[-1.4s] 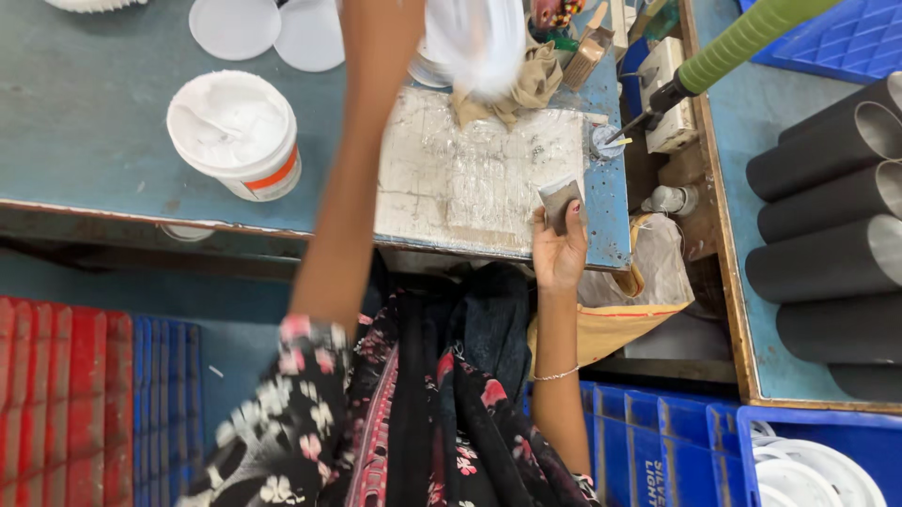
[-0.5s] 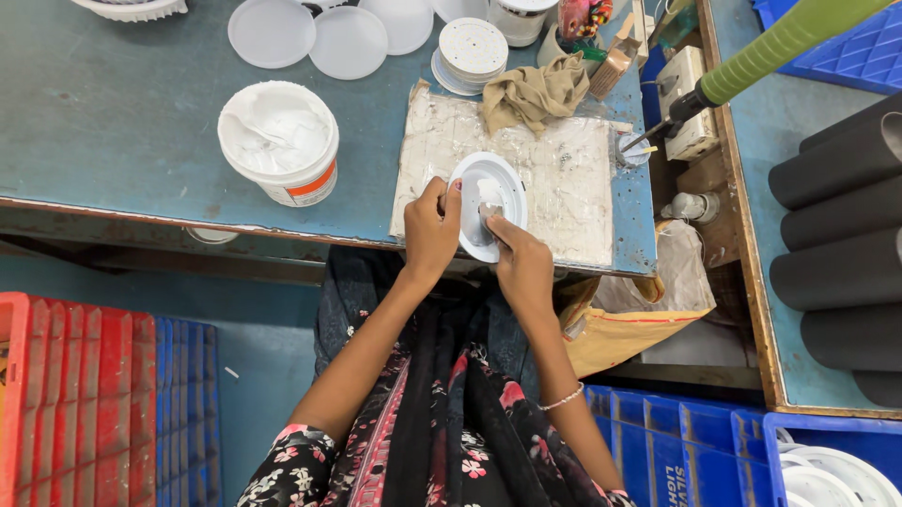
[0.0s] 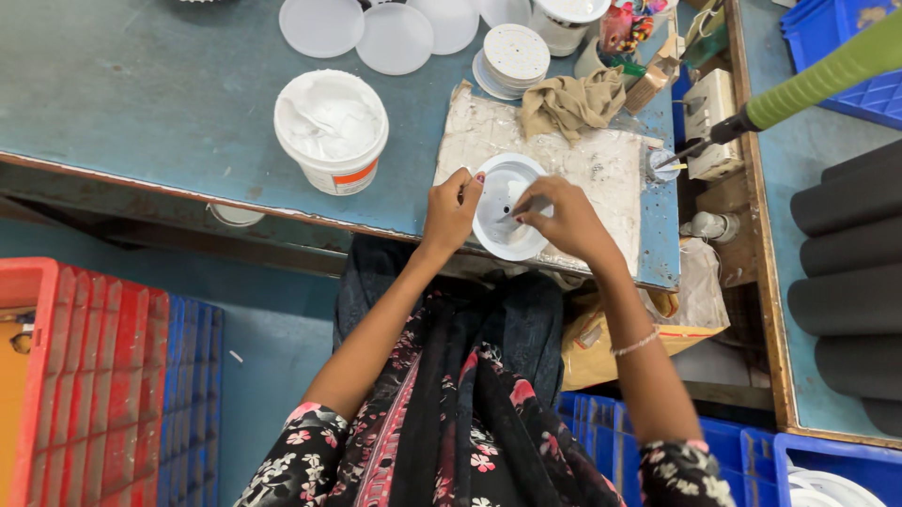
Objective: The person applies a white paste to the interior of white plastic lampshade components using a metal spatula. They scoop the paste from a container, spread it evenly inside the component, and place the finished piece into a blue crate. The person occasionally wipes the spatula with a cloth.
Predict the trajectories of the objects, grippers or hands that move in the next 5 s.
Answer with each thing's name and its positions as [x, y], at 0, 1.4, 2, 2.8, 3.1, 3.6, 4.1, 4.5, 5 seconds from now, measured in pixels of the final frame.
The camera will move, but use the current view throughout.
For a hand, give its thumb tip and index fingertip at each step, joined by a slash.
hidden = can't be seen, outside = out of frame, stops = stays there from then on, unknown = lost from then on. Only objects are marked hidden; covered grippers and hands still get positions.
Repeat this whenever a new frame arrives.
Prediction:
metal spatula: [516, 213] [332, 118] [335, 115] [328, 108] [336, 78] [402, 76] [533, 195] [513, 213] [549, 206]
left hand: [482, 176]/[470, 195] [471, 169]/[466, 187] [474, 167]/[466, 190] [473, 167]/[466, 191] [473, 168]/[466, 191] [471, 171]/[465, 191] [468, 178]/[461, 198] [466, 179]/[460, 201] [483, 194]/[484, 183]
right hand: [521, 221]/[520, 210] [345, 109]/[320, 114] [347, 125]/[321, 103] [331, 117]/[305, 84] [331, 90]/[325, 59] [403, 77]/[403, 57] [540, 212]/[532, 184] [511, 241]/[510, 211] [549, 204]/[550, 208]

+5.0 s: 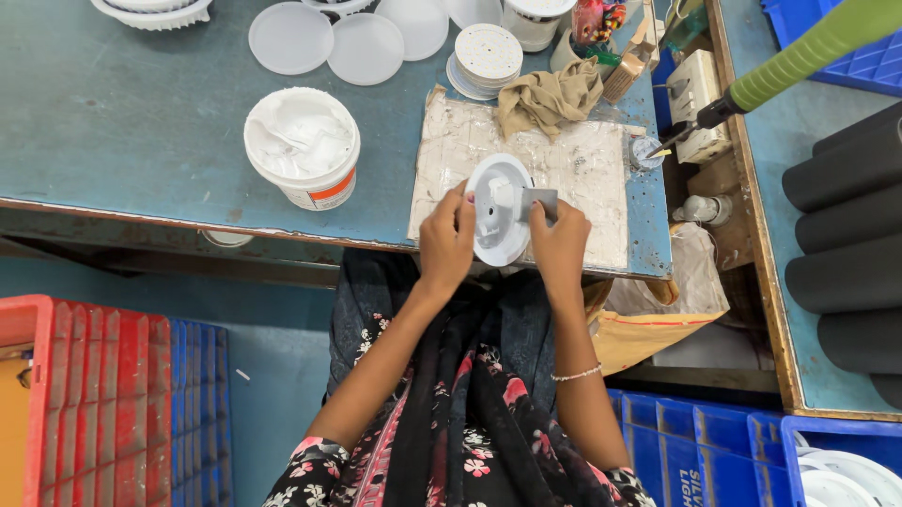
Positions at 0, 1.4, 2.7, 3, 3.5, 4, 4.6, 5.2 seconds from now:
metal spatula: [537, 204] [524, 241] [503, 254] [525, 217] [534, 213] [529, 211] [520, 214] [491, 265]
left hand: [468, 198]/[468, 187] [488, 161]/[477, 177] [477, 178]/[466, 202] [479, 182]/[467, 205] [479, 184]/[468, 206] [476, 185]/[472, 199] [469, 180]/[462, 203] [472, 184]/[460, 203]
right hand: [536, 203]/[538, 206] [534, 253]/[514, 230] [508, 254]/[495, 235] [528, 227]/[517, 206] [529, 219]/[525, 199] [524, 215]/[524, 206] [508, 217]/[506, 202] [510, 271]/[484, 248]

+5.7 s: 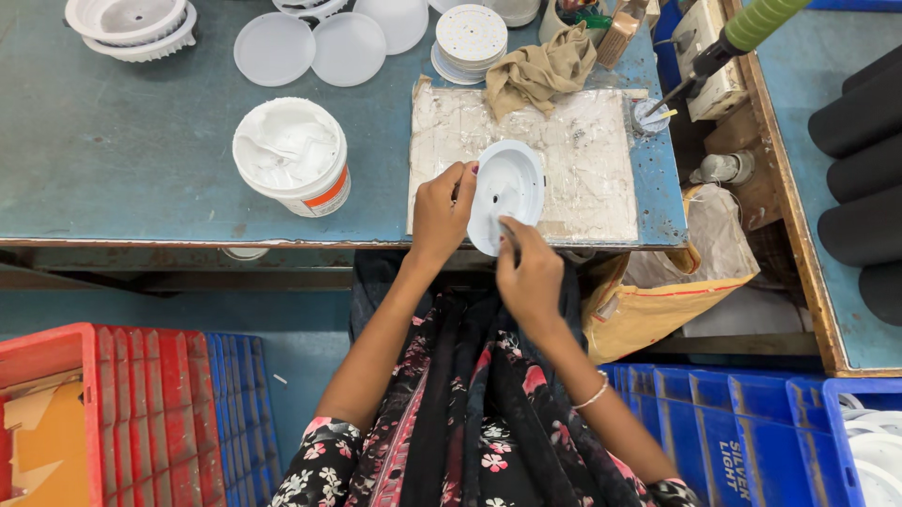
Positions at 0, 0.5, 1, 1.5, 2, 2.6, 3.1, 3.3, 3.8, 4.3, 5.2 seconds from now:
metal spatula: [509, 237] [514, 201] [525, 182] [528, 175] [531, 221] [572, 172] [570, 171] [570, 174] [547, 192] [492, 226] [543, 218]
white round lampshade housing: [505, 197] [506, 198] [505, 196] [505, 197] [505, 188] [507, 173] stops
white perforated disc plate: [471, 32] [471, 32] [471, 32] [471, 32] [471, 32] [471, 32] [480, 32] outside [488, 201] [476, 222] [505, 240]
left hand: [474, 167]/[474, 180] [473, 169]/[473, 181] [471, 170]/[472, 183] [473, 166]/[466, 191] [464, 155]/[458, 181] [493, 43]/outside [510, 49]/outside outside [433, 185]/[493, 160] [438, 214]/[486, 173] [487, 244]/[509, 189]
right hand: [506, 239]/[504, 217] [524, 207]/[521, 190] [532, 193]/[523, 172] [525, 186]/[521, 170] [531, 223]/[518, 204] [583, 174]/[577, 159] [581, 173]/[574, 158] [582, 177]/[576, 161] [556, 215]/[558, 177] [506, 267]/[490, 228] [532, 221]/[536, 200]

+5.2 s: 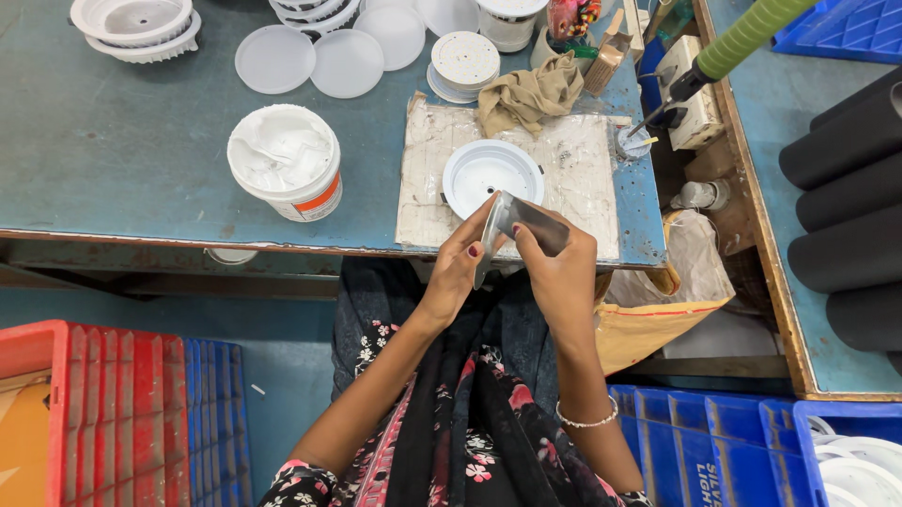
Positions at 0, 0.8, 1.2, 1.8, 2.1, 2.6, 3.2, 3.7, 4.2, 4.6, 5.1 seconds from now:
metal spatula: [527, 225] [532, 220] [525, 244] [526, 226] [516, 251] [514, 270] [525, 242] [522, 264] [528, 230] [536, 243] [524, 247]
white perforated disc plate: [489, 241] [492, 239] [495, 238] [499, 243] [499, 241] [497, 241] [490, 223] stops
left hand: [472, 247]/[496, 198] [481, 242]/[495, 193] [474, 220]/[501, 210] [480, 220]/[505, 215] [477, 213]/[508, 214] [467, 204]/[513, 212] [456, 201]/[505, 198] [476, 212]/[493, 176] [463, 213]/[503, 180] stops
right hand: [516, 228]/[521, 208] [521, 224]/[526, 220] [510, 244]/[512, 221] [518, 232]/[525, 221] [511, 257]/[506, 233] [543, 279]/[522, 257] [531, 246]/[519, 221] [506, 267]/[512, 252] [515, 233]/[515, 212] [520, 242]/[520, 220] [519, 245]/[522, 226]

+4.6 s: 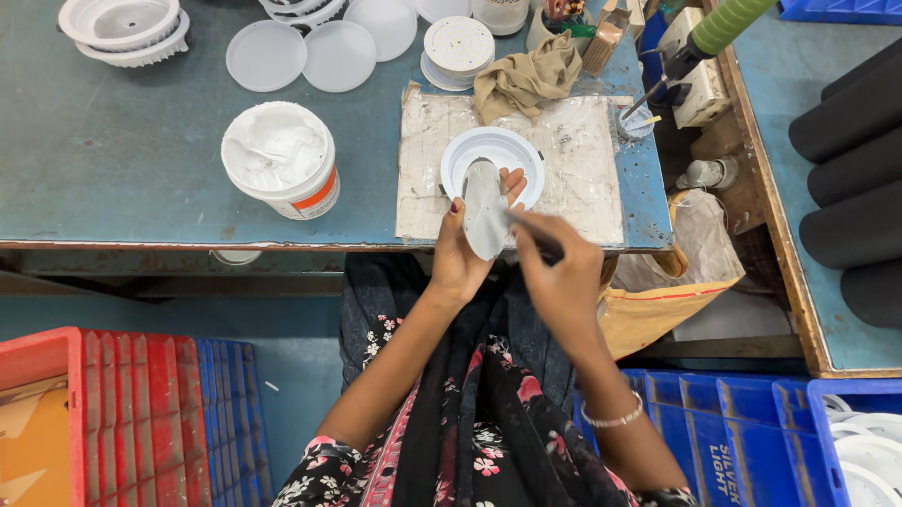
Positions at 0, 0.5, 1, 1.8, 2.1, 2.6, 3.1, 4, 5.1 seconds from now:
metal spatula: [533, 234] [521, 238] [515, 210] [492, 267] [510, 235] [531, 239] [586, 200] [585, 169] [542, 175]
white perforated disc plate: [485, 208] [485, 210] [491, 217] [482, 221] [490, 220] [472, 216] [456, 181] [489, 185] [489, 188]
left hand: [453, 204]/[498, 172] [451, 204]/[499, 170] [467, 198]/[499, 191] [447, 190]/[502, 196] [455, 184]/[504, 191] [425, 180]/[497, 176] [443, 165]/[469, 148] [456, 169]/[434, 143] [461, 197]/[443, 171]
right hand: [517, 233]/[516, 211] [517, 236]/[519, 216] [503, 215]/[506, 196] [495, 259]/[477, 235] [509, 235]/[490, 210] [529, 253]/[509, 222] [580, 210]/[579, 190] [583, 175]/[586, 163] [539, 177]/[540, 167]

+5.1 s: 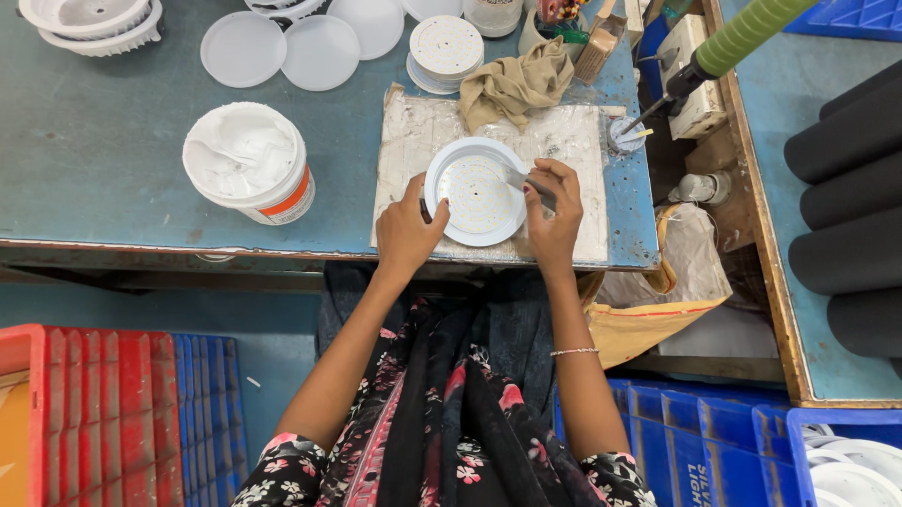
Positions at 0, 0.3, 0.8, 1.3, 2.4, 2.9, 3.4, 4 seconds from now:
metal spatula: [530, 184] [526, 185] [562, 177] [582, 168] [578, 164] [563, 165] [578, 157] [660, 175]
white round lampshade housing: [476, 192] [476, 191] [476, 190] [467, 34] hidden hidden hidden hidden
white perforated disc plate: [475, 194] [474, 194] [474, 193] [466, 40] hidden hidden hidden hidden
white round lampshade housing: hidden hidden hidden hidden hidden hidden [461, 57] [529, 176]
left hand: [445, 203]/[429, 174] [446, 203]/[429, 174] [441, 199]/[429, 174] [426, 69]/[423, 59] outside unknown
right hand: [527, 186]/[528, 175] [524, 187]/[524, 177] [563, 178]/[563, 164] [594, 174]/[597, 161] [589, 167]/[587, 159] [570, 168]/[570, 160] [588, 160]/[579, 155] [663, 177]/[661, 180]

